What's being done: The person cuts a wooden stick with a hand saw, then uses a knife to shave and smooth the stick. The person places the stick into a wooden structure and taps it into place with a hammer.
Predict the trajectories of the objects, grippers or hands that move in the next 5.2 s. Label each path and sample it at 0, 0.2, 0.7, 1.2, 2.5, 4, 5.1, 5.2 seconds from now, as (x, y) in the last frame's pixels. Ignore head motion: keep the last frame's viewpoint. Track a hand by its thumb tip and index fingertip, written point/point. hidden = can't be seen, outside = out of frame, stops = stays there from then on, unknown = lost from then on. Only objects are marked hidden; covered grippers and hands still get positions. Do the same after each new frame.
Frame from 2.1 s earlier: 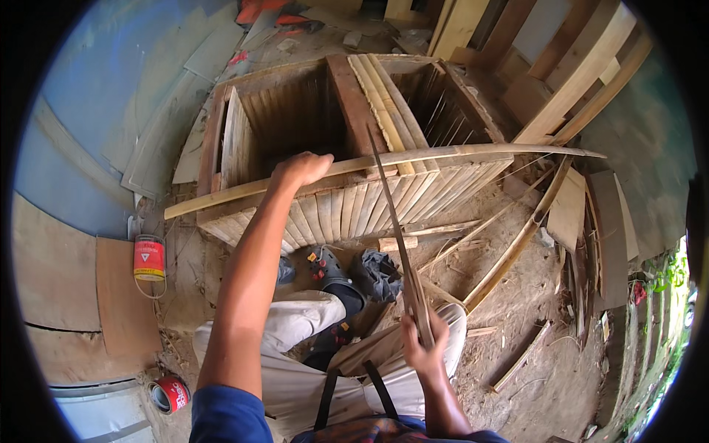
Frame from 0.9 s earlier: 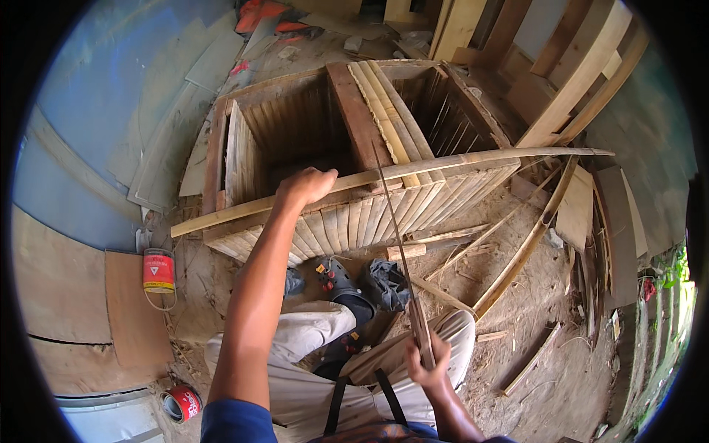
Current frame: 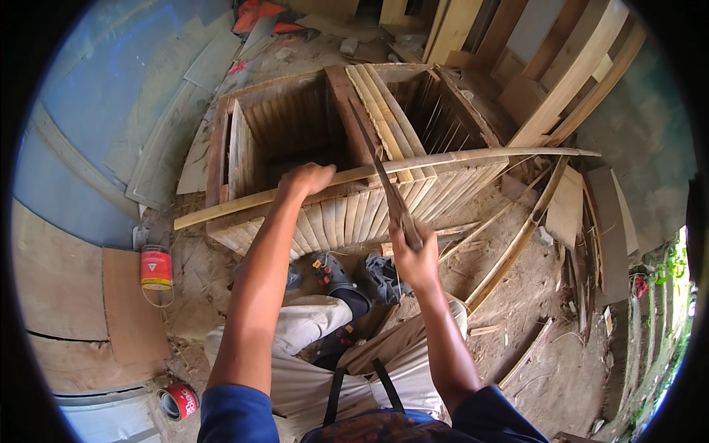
hand saw with wooden handle: (385, 183) (409, 249) (411, 242) (416, 198) (397, 217) (392, 200) (428, 273) (429, 276)
long thin bamboo strip: (388, 167) (378, 172) (373, 171) (380, 167) (381, 161) (390, 160) stops
left hand: (331, 168)/(317, 172) (333, 171)/(321, 176) (333, 171)/(323, 175) (334, 161)/(319, 170) (320, 155)/(314, 176) (320, 159)/(312, 178) (341, 174)/(325, 165) (337, 176)/(326, 164)
right hand: (397, 229)/(396, 235) (423, 319)/(418, 309) (422, 311)/(417, 307) (425, 267)/(420, 275) (407, 280)/(403, 284) (402, 248)/(399, 258) (427, 374)/(421, 354) (431, 378)/(421, 354)

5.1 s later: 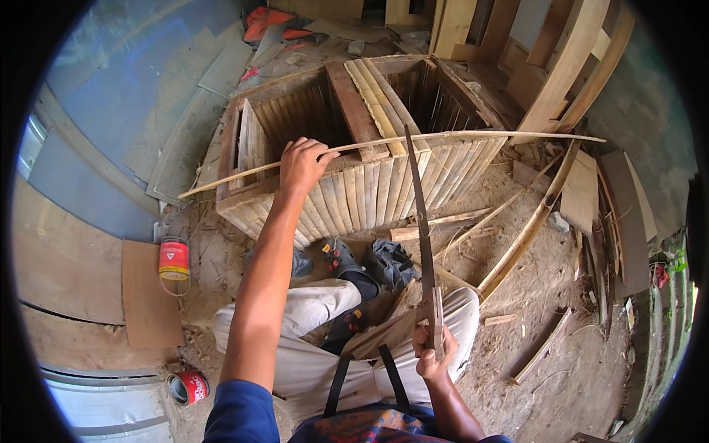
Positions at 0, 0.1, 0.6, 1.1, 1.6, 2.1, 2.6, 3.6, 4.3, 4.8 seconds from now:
hand saw with wooden handle: (425, 244) (425, 245) (427, 252) (416, 253) (416, 242) (400, 242) (401, 238) (406, 229) (384, 178) (427, 259)
left hand: (340, 155)/(325, 149) (336, 157)/(326, 147) (336, 161)/(326, 154) (335, 157)/(328, 154) (340, 158)/(332, 150) (355, 156)/(328, 156) (355, 157)/(329, 153) (352, 159)/(329, 154) (354, 156)/(328, 158) (351, 152)/(330, 156)
right hand: (425, 350)/(422, 331) (428, 353)/(421, 331) (427, 355)/(421, 335) (421, 353)/(416, 332) (422, 345)/(416, 327) (412, 333)/(410, 327) (412, 312)/(410, 319) (422, 294)/(417, 298) (397, 235)/(393, 245) (434, 355)/(430, 353)

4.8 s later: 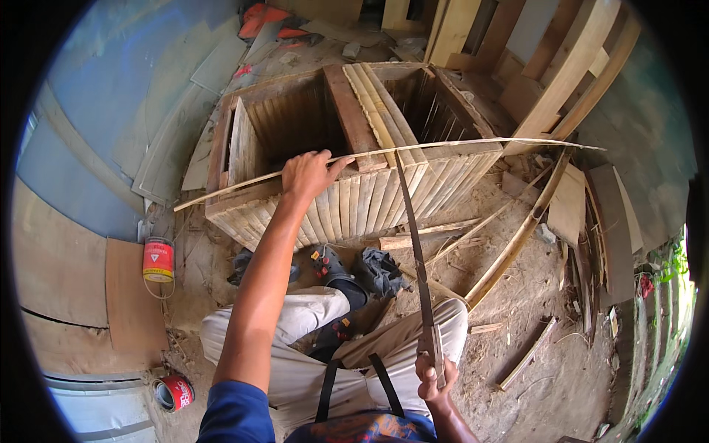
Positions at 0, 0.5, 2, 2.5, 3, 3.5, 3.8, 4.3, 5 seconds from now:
hand saw with wooden handle: (421, 271) (412, 256) (395, 243) (400, 243) (395, 244) (382, 182) (400, 243) (398, 171) (392, 223)
long thin bamboo strip: (384, 151) (385, 159) (389, 154) (384, 155) (377, 154) (377, 153) (374, 157) (385, 151) (393, 162)
left hand: (347, 160)/(325, 163) (346, 155)/(319, 164) (344, 170)/(320, 163) (342, 163)/(323, 163) (338, 147)/(320, 168) (349, 154)/(323, 171) (345, 153)/(322, 171) (348, 167)/(331, 158) (341, 170)/(330, 166)
right hand: (427, 367)/(422, 364) (416, 343)/(412, 338) (404, 317)/(401, 320) (409, 312)/(406, 317) (404, 315)/(405, 321) (402, 235)/(399, 252) (415, 319)/(409, 312) (411, 230)/(403, 243) (401, 287)/(398, 296)

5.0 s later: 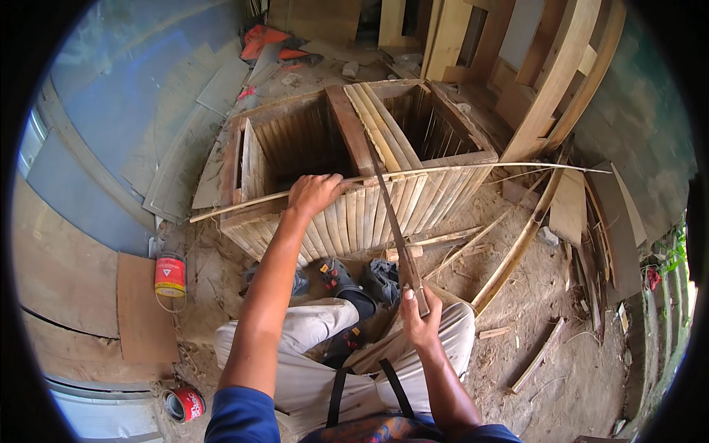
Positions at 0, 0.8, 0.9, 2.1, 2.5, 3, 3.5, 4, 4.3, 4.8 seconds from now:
hand saw with wooden handle: (395, 230) (394, 232) (394, 231) (393, 211) (402, 239) (397, 237) (395, 233) (391, 219) (382, 195) (445, 247)
long thin bamboo strip: (394, 175) (391, 186) (391, 186) (383, 168) (381, 173) (378, 173) (376, 169) (383, 174) (386, 175) (377, 161)
left hand: (347, 184)/(336, 182) (349, 189)/(340, 179) (348, 189)/(340, 180) (339, 159)/(333, 176) (338, 160)/(332, 178) (337, 161)/(332, 180) (335, 161)/(330, 180) (338, 161)/(333, 178) stops
right hand: (407, 290)/(404, 299) (403, 291)/(401, 298) (403, 291)/(402, 298) (408, 254)/(403, 267) (422, 303)/(413, 304) (411, 301)/(405, 300) (411, 298)/(406, 296) (407, 275)/(402, 278) (393, 239)/(388, 248) (441, 327)/(436, 326)

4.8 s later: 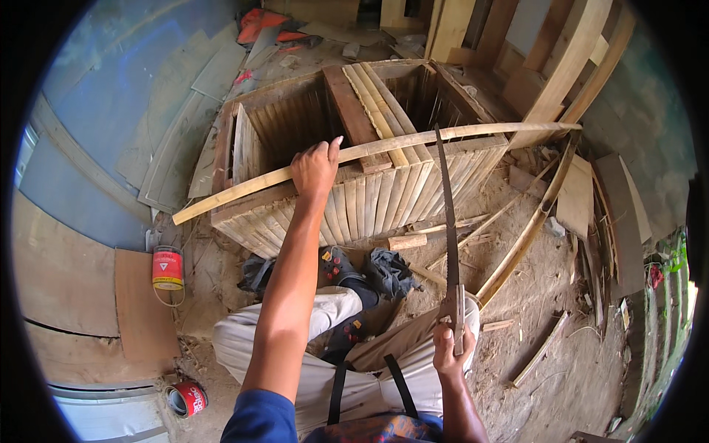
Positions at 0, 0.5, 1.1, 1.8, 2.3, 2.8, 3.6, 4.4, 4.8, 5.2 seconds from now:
hand saw with wooden handle: (452, 241) (418, 249) (407, 245) (404, 252) (402, 244) (390, 238) (402, 238) (393, 242) stops
long thin bamboo strip: (379, 146) (392, 154) stops
left hand: (341, 143)/(327, 157) (349, 166)/(331, 160) (357, 157)/(338, 161) (356, 161)/(343, 159) (361, 158)/(340, 163) (361, 163)/(339, 162) (363, 162)/(343, 163) stops
right hand: (445, 329)/(440, 325) (423, 332)/(422, 332) (414, 320)/(412, 325) (411, 325)/(411, 327) (409, 316)/(406, 323) (392, 312)/(396, 320) (396, 318)/(399, 319) (391, 321)/(396, 320) (393, 321)/(396, 324) (387, 318)/(392, 324)

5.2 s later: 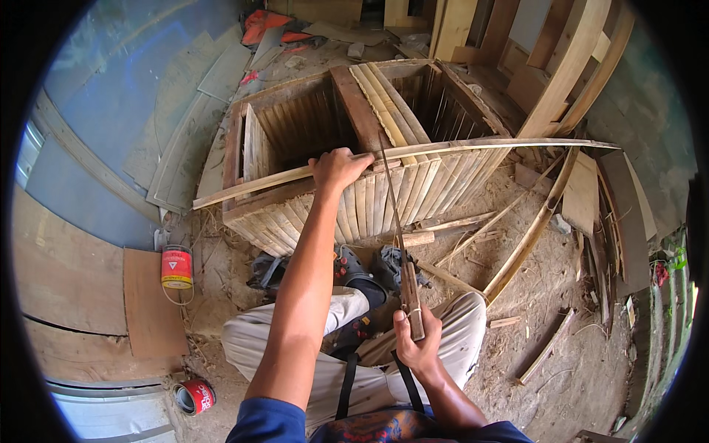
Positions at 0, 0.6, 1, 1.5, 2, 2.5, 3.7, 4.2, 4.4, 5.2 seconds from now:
hand saw with wooden handle: (399, 235) (394, 234) (396, 223) (393, 228) (395, 226) (398, 228) (401, 234) (399, 224) (405, 233) (395, 205)
left hand: (373, 159)/(352, 165) (371, 161)/(351, 161) (371, 161)/(350, 161) (371, 161)/(350, 160) (372, 161)/(350, 159) (372, 160)/(349, 159) (350, 145)/(348, 161) stops
right hand: (397, 312)/(402, 318) (394, 311)/(398, 317) (398, 293)/(401, 304) (394, 297)/(397, 307) (396, 291)/(399, 300) (401, 298)/(403, 304) (407, 310)/(409, 317) (405, 298)/(406, 302) (414, 304)/(414, 307) (404, 272)/(405, 278)

